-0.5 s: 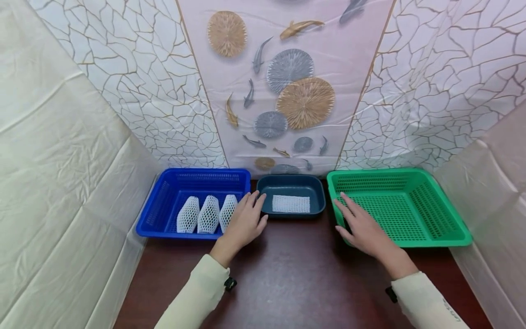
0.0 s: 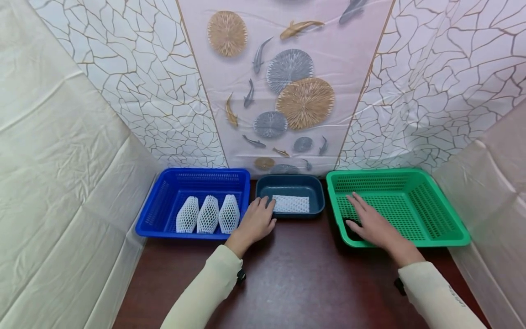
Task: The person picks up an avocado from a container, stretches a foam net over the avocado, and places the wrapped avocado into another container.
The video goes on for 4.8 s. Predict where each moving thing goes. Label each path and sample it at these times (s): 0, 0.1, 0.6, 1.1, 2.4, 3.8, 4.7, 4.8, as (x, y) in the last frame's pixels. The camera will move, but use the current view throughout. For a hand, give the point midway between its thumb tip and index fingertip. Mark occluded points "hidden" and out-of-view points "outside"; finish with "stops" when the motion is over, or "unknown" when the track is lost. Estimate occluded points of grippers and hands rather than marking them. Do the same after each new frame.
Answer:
dark green avocado: (352, 228) (352, 228) (352, 228) (351, 226) (350, 224) (350, 211) (325, 219) (323, 221)
right hand: (351, 208) (351, 208) (350, 214) (350, 221) (352, 223) (349, 207) (323, 216) (321, 217)

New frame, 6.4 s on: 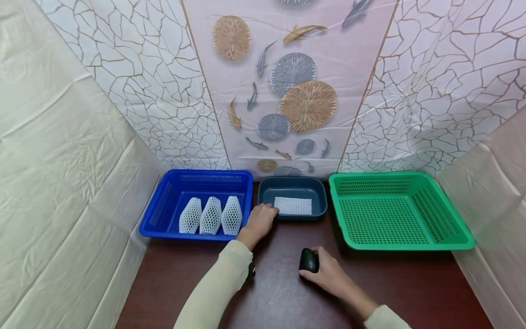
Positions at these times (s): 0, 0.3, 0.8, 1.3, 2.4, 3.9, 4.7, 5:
dark green avocado: (309, 261) (309, 265) (308, 268) (307, 269) (309, 274) stops
left hand: (279, 213) (279, 213) (279, 213) (279, 213) (283, 213) (292, 200) (289, 203) (289, 198)
right hand: (311, 258) (311, 262) (311, 263) (310, 266) (315, 249) (313, 212) (311, 207) (314, 196)

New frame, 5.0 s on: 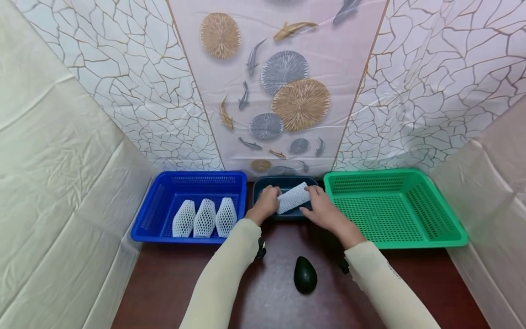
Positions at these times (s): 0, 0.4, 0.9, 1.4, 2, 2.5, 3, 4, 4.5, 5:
white foam net sleeve: (293, 198) (296, 195) (297, 200) (295, 204) (298, 204) (296, 208) (297, 211) (295, 208) (300, 214) (299, 218)
left hand: (284, 198) (286, 195) (287, 202) (286, 201) (303, 206) (301, 204) (298, 207) (280, 206) (301, 205) (296, 205)
right hand: (308, 196) (315, 186) (313, 190) (312, 197) (307, 205) (304, 205) (303, 208) (324, 207) (315, 207) (310, 212)

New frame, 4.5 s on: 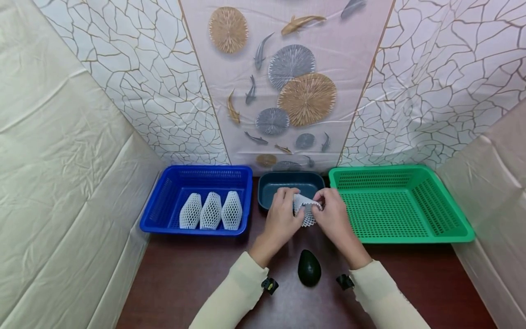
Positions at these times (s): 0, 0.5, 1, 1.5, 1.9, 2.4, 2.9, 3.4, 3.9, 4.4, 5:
white foam net sleeve: (305, 208) (304, 212) (302, 211) (301, 213) (304, 212) (303, 212) (300, 208) (303, 205) (305, 208) (305, 220) (305, 230)
left hand: (306, 199) (301, 199) (290, 199) (287, 204) (300, 205) (302, 198) (290, 199) (294, 208) (294, 217) (293, 229) (294, 240)
right hand: (320, 202) (315, 207) (323, 208) (326, 207) (320, 205) (312, 203) (323, 209) (324, 212) (325, 220) (324, 232) (326, 240)

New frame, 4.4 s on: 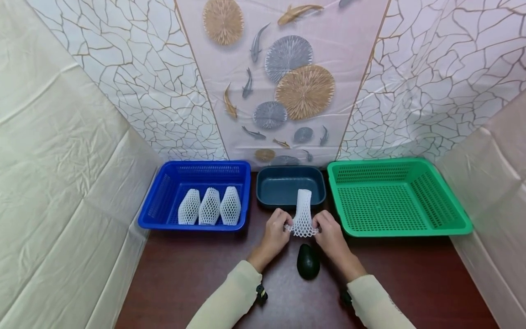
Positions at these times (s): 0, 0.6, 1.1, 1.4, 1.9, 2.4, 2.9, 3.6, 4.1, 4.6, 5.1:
dark green avocado: (308, 261) (308, 261) (308, 261) (308, 261) (308, 261) (308, 261) (308, 261) (305, 259) (303, 255) (301, 248) (302, 248)
white foam net sleeve: (303, 215) (303, 225) (305, 228) (306, 229) (305, 232) stops
left hand: (292, 224) (293, 235) (294, 239) (295, 241) (296, 245) (297, 247) (299, 253) (306, 258) (304, 256) (301, 250) (302, 247)
right hand: (323, 226) (325, 235) (326, 240) (326, 242) (322, 243) (320, 245) (323, 253) (316, 257) (316, 256) (316, 250) (314, 249)

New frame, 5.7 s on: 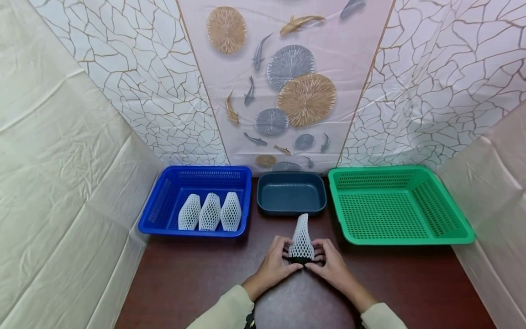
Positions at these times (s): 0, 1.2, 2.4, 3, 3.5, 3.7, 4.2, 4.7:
dark green avocado: (301, 250) (301, 241) (299, 245) (298, 246) (291, 241) (289, 238) (280, 228) (261, 213)
white foam net sleeve: (301, 239) (301, 236) (299, 241) (298, 243) (291, 239) (289, 235) (280, 225) (261, 211)
left hand: (302, 253) (298, 246) (299, 231) (301, 234) (296, 234) (294, 231) (286, 223) (268, 205)
right hand: (313, 253) (315, 247) (316, 252) (316, 252) (321, 246) (319, 244) (311, 237) (296, 229)

